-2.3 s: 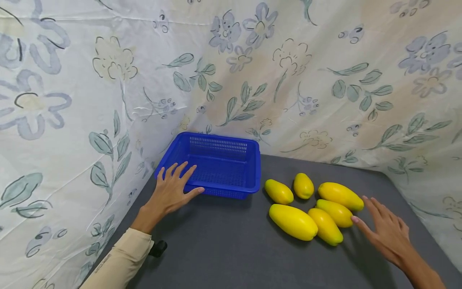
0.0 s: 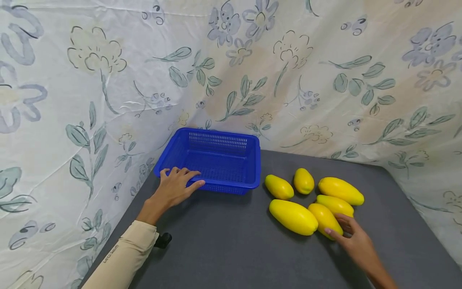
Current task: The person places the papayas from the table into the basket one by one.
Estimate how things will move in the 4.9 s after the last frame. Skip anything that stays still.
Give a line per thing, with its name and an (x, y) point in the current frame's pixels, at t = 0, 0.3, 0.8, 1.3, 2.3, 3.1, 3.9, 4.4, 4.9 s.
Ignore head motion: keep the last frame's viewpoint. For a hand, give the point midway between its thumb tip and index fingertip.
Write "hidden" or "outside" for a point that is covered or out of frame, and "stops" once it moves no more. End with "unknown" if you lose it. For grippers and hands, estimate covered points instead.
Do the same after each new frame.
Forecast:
medium yellow papaya: (326, 221) (325, 221) (328, 222) (326, 214) (281, 187) (258, 175) (185, 156) stops
right hand: (333, 219) (332, 220) (337, 222) (337, 215) (293, 191) (266, 178) (268, 178) (275, 182) (284, 187)

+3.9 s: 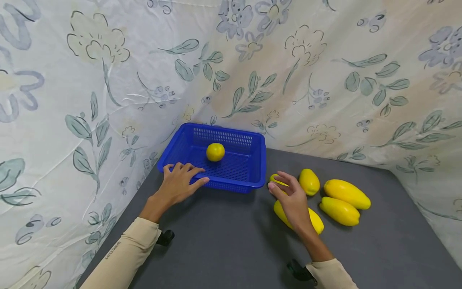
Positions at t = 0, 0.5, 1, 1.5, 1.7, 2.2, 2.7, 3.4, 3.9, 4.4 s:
right hand: (275, 178) (283, 182) (292, 187) (300, 194) (303, 197) (306, 205) (305, 208) (302, 214) (304, 213) (307, 208)

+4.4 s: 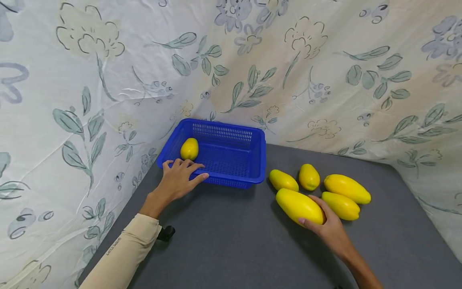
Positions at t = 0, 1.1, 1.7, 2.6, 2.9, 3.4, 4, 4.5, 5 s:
large yellow papaya: (300, 207) (289, 184) (272, 179) (252, 167) (209, 151) stops
right hand: (306, 205) (298, 183) (280, 179) (279, 176) (280, 177) (291, 179) (305, 183) (318, 188) (333, 190)

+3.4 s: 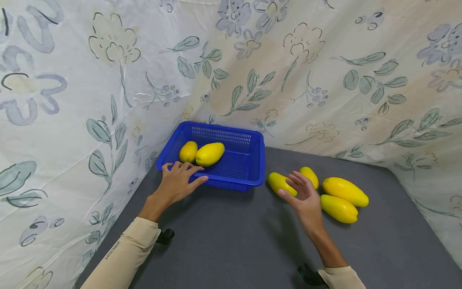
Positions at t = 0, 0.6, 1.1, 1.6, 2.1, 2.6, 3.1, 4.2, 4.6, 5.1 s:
green-tinged yellow papaya: (339, 209) (339, 209) (339, 209) (339, 209) (339, 209) (339, 209) (335, 209) (333, 206) (334, 206) (330, 203)
right hand: (290, 181) (303, 185) (316, 190) (331, 193) (344, 195) (350, 197) (345, 201) (340, 204) (341, 204) (338, 200)

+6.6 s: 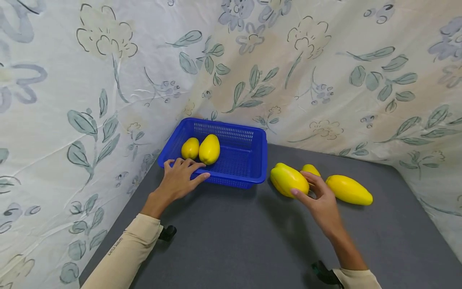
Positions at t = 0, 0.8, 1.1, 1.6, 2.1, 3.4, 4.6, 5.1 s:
green-tinged yellow papaya: (290, 181) (265, 179) (254, 178) (235, 175) stops
right hand: (299, 181) (277, 175) (271, 174) (273, 174) (284, 178) (322, 183) (356, 184) (356, 187)

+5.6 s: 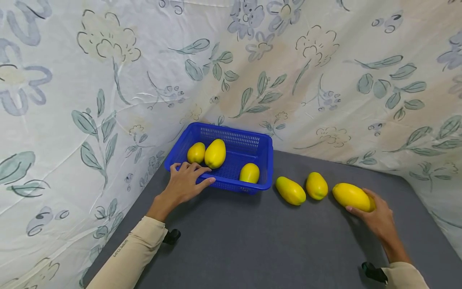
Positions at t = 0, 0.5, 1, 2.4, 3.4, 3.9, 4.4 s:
long yellow papaya: (353, 197) (352, 198) (354, 200) (343, 187) (311, 180) (290, 179) (277, 171)
right hand: (360, 197) (359, 198) (361, 199) (349, 186) (316, 179) (295, 175) (281, 170)

